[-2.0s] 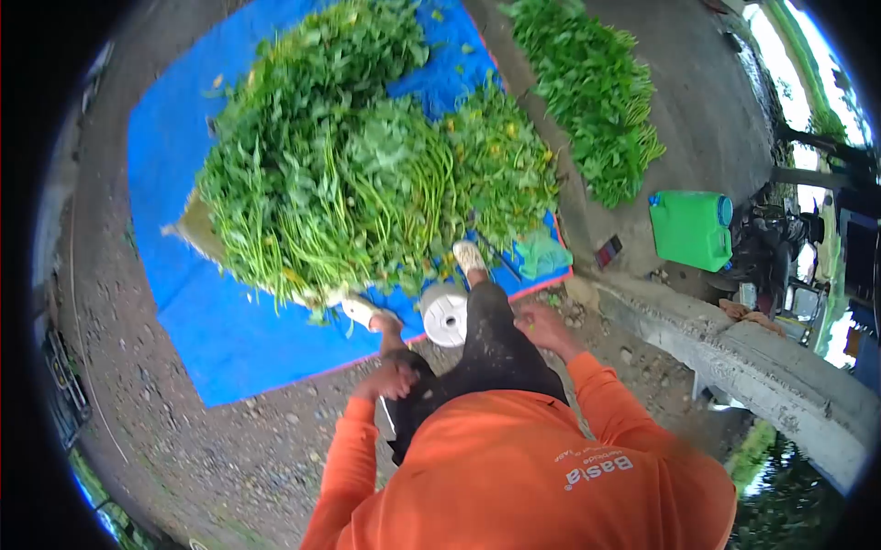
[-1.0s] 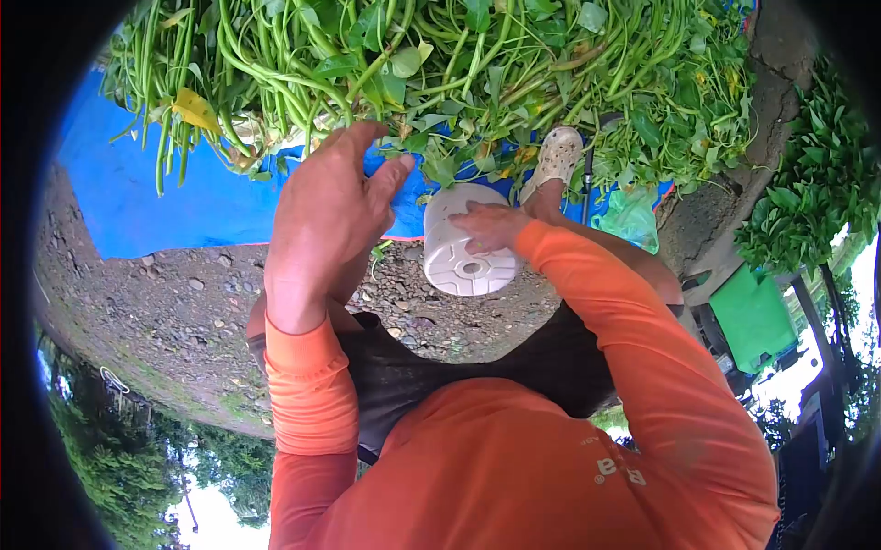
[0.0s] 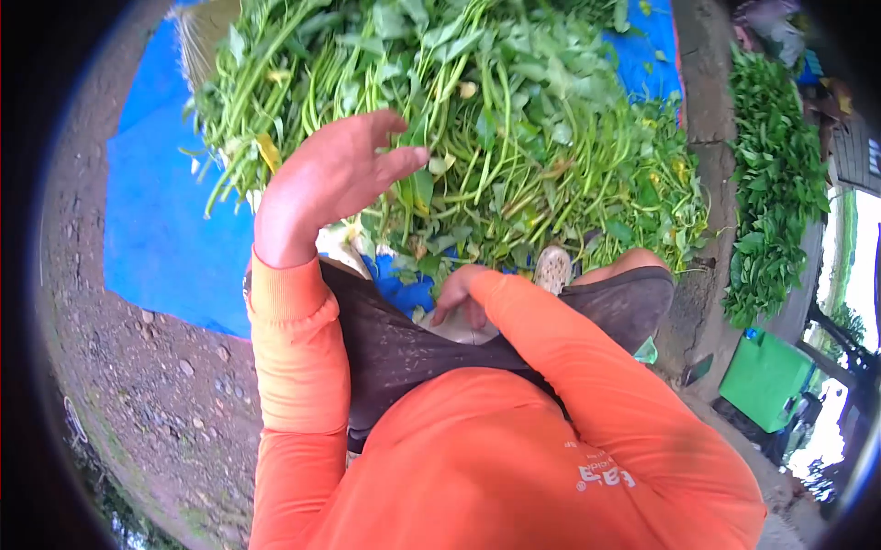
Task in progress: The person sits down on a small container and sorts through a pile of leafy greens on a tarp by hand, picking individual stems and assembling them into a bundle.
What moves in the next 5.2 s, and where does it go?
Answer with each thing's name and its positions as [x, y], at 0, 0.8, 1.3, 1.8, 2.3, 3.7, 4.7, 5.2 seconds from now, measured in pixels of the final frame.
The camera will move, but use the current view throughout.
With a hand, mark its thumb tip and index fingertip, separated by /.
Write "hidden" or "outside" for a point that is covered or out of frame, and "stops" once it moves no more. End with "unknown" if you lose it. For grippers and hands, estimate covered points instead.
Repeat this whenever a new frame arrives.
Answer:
left hand: [412, 152]/[385, 126] [375, 406]/[356, 412] [351, 417]/[345, 418] [534, 323]/[494, 283] [394, 183]/[374, 153] [390, 190]/[367, 143] [490, 380]/[475, 376] [484, 394]/[475, 386]
right hand: [434, 327]/[453, 307] [583, 378]/[593, 385] [571, 435]/[578, 439] [719, 299]/[715, 294] [603, 135]/[629, 148] [549, 160]/[596, 160] stops

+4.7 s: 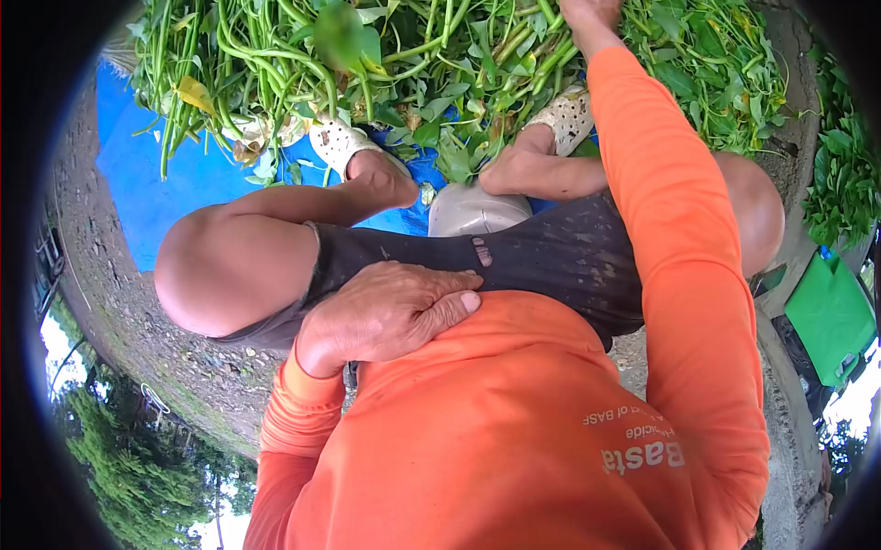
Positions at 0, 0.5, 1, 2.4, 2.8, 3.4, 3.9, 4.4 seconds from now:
left hand: [471, 303]/[465, 288] [467, 322]/[465, 303] [510, 280]/[487, 258] [465, 328]/[451, 281] unknown

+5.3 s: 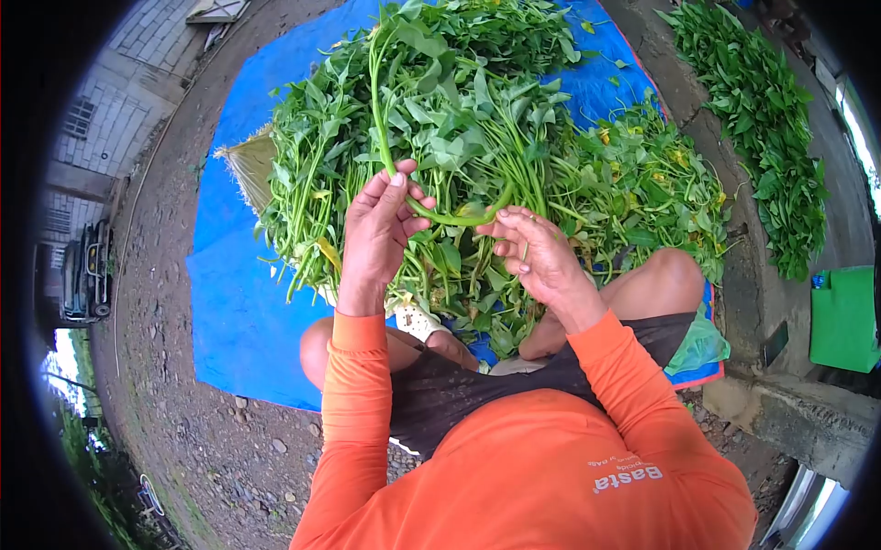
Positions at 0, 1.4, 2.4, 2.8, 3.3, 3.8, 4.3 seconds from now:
bunch of leafy green stems: [384, 137] [371, 142] [461, 139] [405, 143] [379, 168] [385, 167] [380, 158]
left hand: [397, 175]/[413, 163] [381, 172]/[394, 164] [475, 190]/[490, 199] [446, 179]/[466, 191] [384, 167]/[407, 174] [393, 168]/[415, 182] [392, 167]/[414, 181]
right hand: [504, 217]/[497, 217] [541, 185]/[547, 182] [491, 200]/[496, 185] [467, 217]/[465, 199] [582, 174]/[584, 173] [537, 186]/[537, 174] [538, 116]/[547, 91]

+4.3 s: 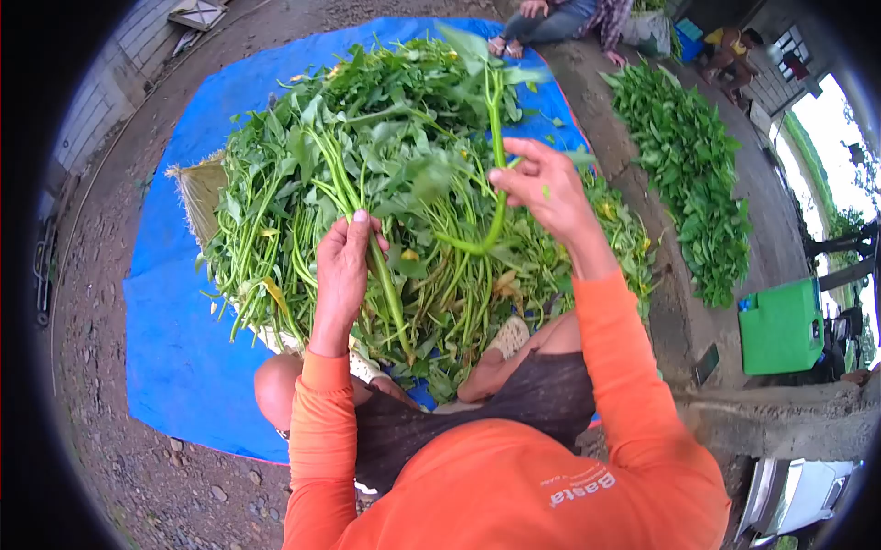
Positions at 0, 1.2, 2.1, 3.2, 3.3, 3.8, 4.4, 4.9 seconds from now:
bunch of leafy green stems: [351, 203] [368, 225] [284, 334] [269, 295] [281, 288] [339, 305] [370, 184] [392, 237]
left hand: [363, 213]/[378, 228] [374, 215]/[380, 227] [266, 219]/[271, 232] [240, 230]/[253, 231] [254, 222]/[264, 223] [320, 229]/[321, 238] [375, 159]/[381, 172] [504, 379]/[495, 374]
right hand: [498, 178]/[505, 155] [414, 256]/[414, 241] [493, 417]/[473, 418] [601, 266]/[609, 233] [531, 337]/[525, 316] [486, 414]/[480, 404] [553, 439]/[548, 431] [532, 445]/[529, 441]

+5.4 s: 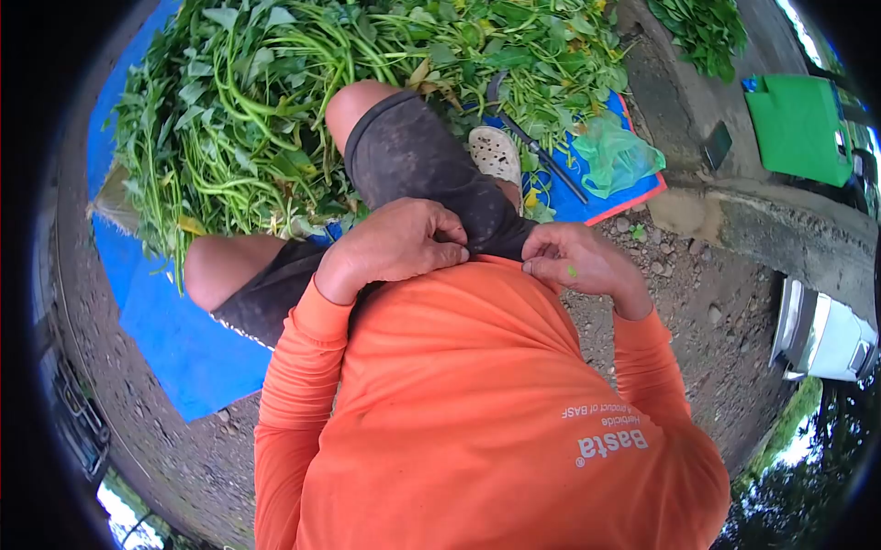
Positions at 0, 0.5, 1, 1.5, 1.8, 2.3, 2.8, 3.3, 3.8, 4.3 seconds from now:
left hand: [466, 256]/[459, 243] [429, 189]/[421, 180] [396, 170]/[377, 145] [408, 280]/[389, 277] [397, 247]/[386, 228] [298, 278]/[290, 278] [344, 318]/[330, 304] [335, 327]/[337, 330] [375, 406]/[371, 415] [385, 306]/[386, 297]
right hand: [532, 268]/[533, 259] [489, 247]/[480, 227] [446, 142]/[440, 103] [457, 210]/[432, 189] [461, 193]/[437, 175] [320, 256]/[291, 234] [338, 245]/[351, 236] [349, 256]/[342, 249] [392, 285]/[393, 283] [443, 305]/[420, 301]

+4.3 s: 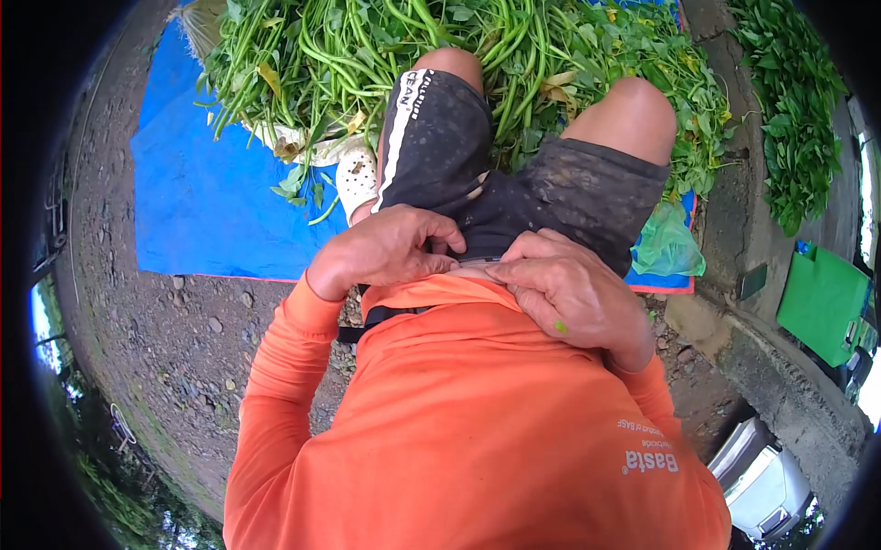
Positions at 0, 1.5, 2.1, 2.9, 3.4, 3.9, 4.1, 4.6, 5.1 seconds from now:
left hand: [451, 261]/[454, 253] [471, 195]/[467, 190] [473, 199]/[466, 189] [474, 203]/[468, 196] [426, 270]/[420, 275] [369, 247]/[352, 253] [414, 216]/[396, 222] [488, 257]/[481, 240] [482, 242]/[476, 229]
right hand: [524, 290]/[501, 275] [549, 309]/[529, 289] [544, 283]/[522, 266] [548, 298]/[526, 281] [552, 280]/[538, 260] [555, 201]/[549, 180] [683, 118]/[675, 89] [530, 179]/[523, 176] [492, 218]/[491, 218]

